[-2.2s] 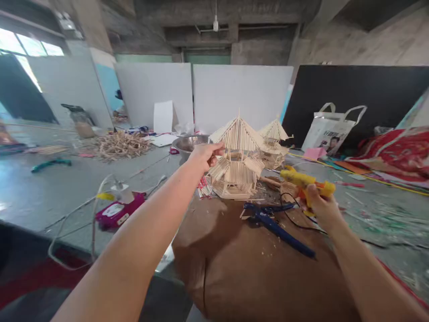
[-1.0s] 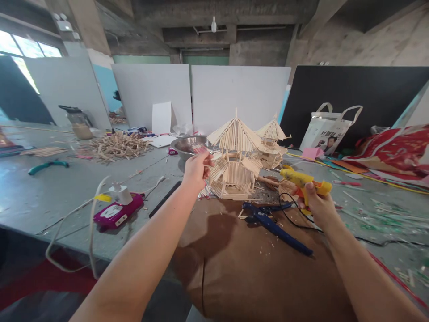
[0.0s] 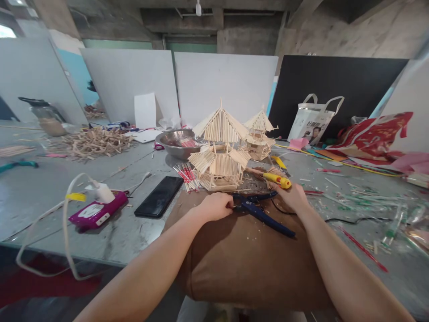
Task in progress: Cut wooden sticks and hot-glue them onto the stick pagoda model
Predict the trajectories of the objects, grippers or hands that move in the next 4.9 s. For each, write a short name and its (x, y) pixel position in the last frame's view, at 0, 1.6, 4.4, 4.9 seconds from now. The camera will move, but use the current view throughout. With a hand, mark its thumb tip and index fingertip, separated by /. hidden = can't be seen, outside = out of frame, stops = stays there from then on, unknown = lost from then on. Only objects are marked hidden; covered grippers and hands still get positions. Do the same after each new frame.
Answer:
yellow hot glue gun: (277, 181) (284, 174) (291, 170) (294, 170)
right hand: (273, 184)/(277, 187) (279, 177)/(281, 181) (285, 173)/(284, 180) (289, 172)/(287, 179)

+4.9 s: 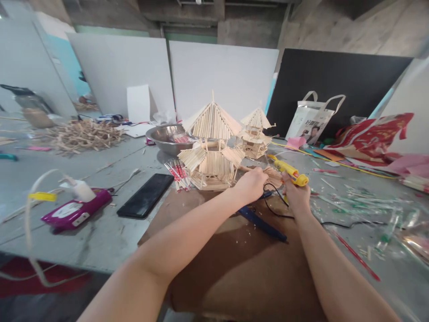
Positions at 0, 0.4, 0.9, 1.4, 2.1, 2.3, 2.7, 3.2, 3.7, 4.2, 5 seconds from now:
yellow hot glue gun: (289, 171) (285, 174) (284, 173) (284, 174) (284, 173) (283, 174) (284, 174) (284, 173) (284, 174) (282, 174) (259, 189)
short wooden stick: hidden (195, 141) (194, 138) (194, 137) (195, 138) (195, 138) (195, 139) (195, 138) (196, 139) (200, 160) (222, 178)
left hand: (264, 181)/(268, 182) (195, 145)/(197, 141) (193, 135)/(192, 139) (194, 132)/(191, 137) (194, 134)/(192, 138) (194, 134)/(191, 137) (192, 135)/(191, 137) (193, 135)/(191, 137) (194, 134)/(193, 136) (198, 160)/(200, 162) (220, 179)/(223, 184)
right hand: (283, 173)/(281, 180) (279, 176)/(280, 185) (279, 178)/(280, 184) (278, 178)/(280, 187) (277, 178)/(279, 185) (277, 178)/(279, 186) (277, 178)/(279, 183) (277, 178)/(279, 185) (277, 178)/(278, 184) (275, 177)/(275, 183) (251, 197)/(249, 192)

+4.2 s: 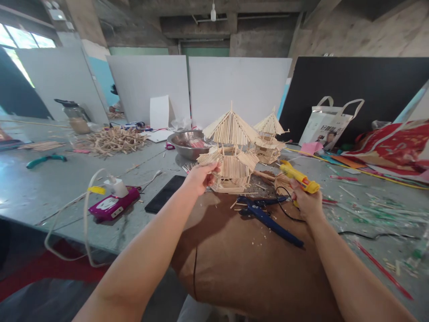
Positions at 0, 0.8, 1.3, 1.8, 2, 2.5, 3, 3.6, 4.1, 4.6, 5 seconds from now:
yellow hot glue gun: (298, 178) (275, 191) (272, 193) (272, 192) (272, 192) (274, 191) (272, 191) (279, 188) stops
short wooden stick: (220, 163) (240, 179) (239, 181) (239, 180) (239, 181) (240, 181) (240, 180) (223, 163) (211, 142) stops
left hand: (218, 162)/(219, 164) (238, 181)/(240, 185) (238, 182)/(240, 187) (238, 181)/(241, 187) (238, 181)/(241, 187) (239, 181)/(241, 186) (238, 181)/(241, 186) (223, 166)/(225, 171) (211, 141)/(212, 145) stops
right hand: (291, 181)/(291, 187) (268, 199)/(266, 194) (264, 200)/(264, 199) (264, 200)/(263, 197) (264, 200)/(264, 199) (267, 197)/(265, 192) (265, 200)/(264, 195) (270, 193)/(269, 190) stops

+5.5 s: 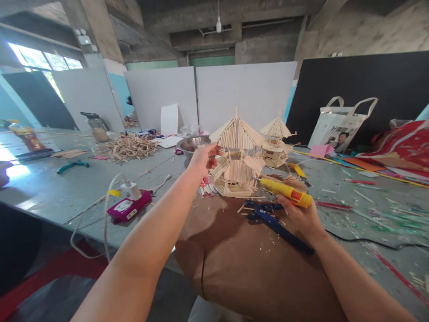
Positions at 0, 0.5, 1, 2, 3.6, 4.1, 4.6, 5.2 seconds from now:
yellow hot glue gun: (286, 191) (295, 187) (307, 183) (304, 194) (300, 199) stops
left hand: (216, 143)/(221, 149) (220, 162)/(219, 169) (251, 199)/(245, 207) (237, 192)/(239, 192) (231, 189)/(227, 200) (237, 192)/(231, 203) (240, 194)/(233, 205) (239, 197)/(236, 203)
right hand: (278, 197)/(275, 192) (286, 189)/(286, 192) (302, 179)/(300, 186) (304, 190)/(302, 197) (226, 157)/(236, 154) (258, 160)/(255, 168) (256, 142)/(251, 149) (214, 211)/(219, 219)

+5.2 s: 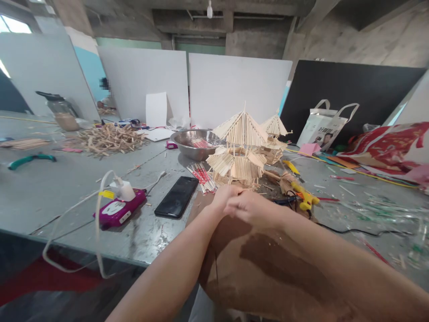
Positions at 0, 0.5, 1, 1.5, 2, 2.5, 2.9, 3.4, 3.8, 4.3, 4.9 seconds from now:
left hand: (246, 195)/(242, 201) (248, 191)/(243, 202) (247, 192)/(240, 203) (246, 192)/(240, 203) (241, 179)/(237, 192) (256, 197)/(247, 207) (244, 179)/(255, 182) (262, 209)/(257, 221) (259, 208)/(256, 218) (250, 208)/(250, 213) (254, 203)/(255, 216)
right hand: (228, 210)/(232, 218) (229, 204)/(215, 201) (240, 146)/(230, 139) (240, 177)/(239, 181) (253, 200)/(255, 208) (246, 151)/(245, 149) (238, 234)/(244, 247) (263, 168)/(265, 170) (255, 181)/(255, 180) (242, 178)/(243, 185) (259, 195)/(261, 203)

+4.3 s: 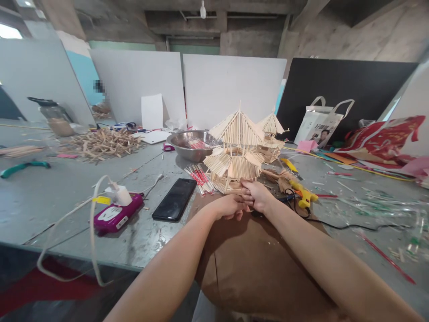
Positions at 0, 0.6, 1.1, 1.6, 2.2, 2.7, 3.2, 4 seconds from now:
left hand: (248, 207)/(249, 212) (252, 203)/(253, 215) (262, 227)/(257, 238) (235, 174)/(237, 182) (263, 216)/(258, 228) (245, 183)/(253, 195) (265, 200)/(262, 196) (256, 190)/(258, 190)
right hand: (239, 178)/(241, 185) (257, 194)/(259, 202) (225, 175)/(224, 182) (266, 213)/(271, 225) (228, 173)/(226, 179) (271, 204)/(271, 209) (271, 178)/(249, 183) (287, 163)/(265, 170)

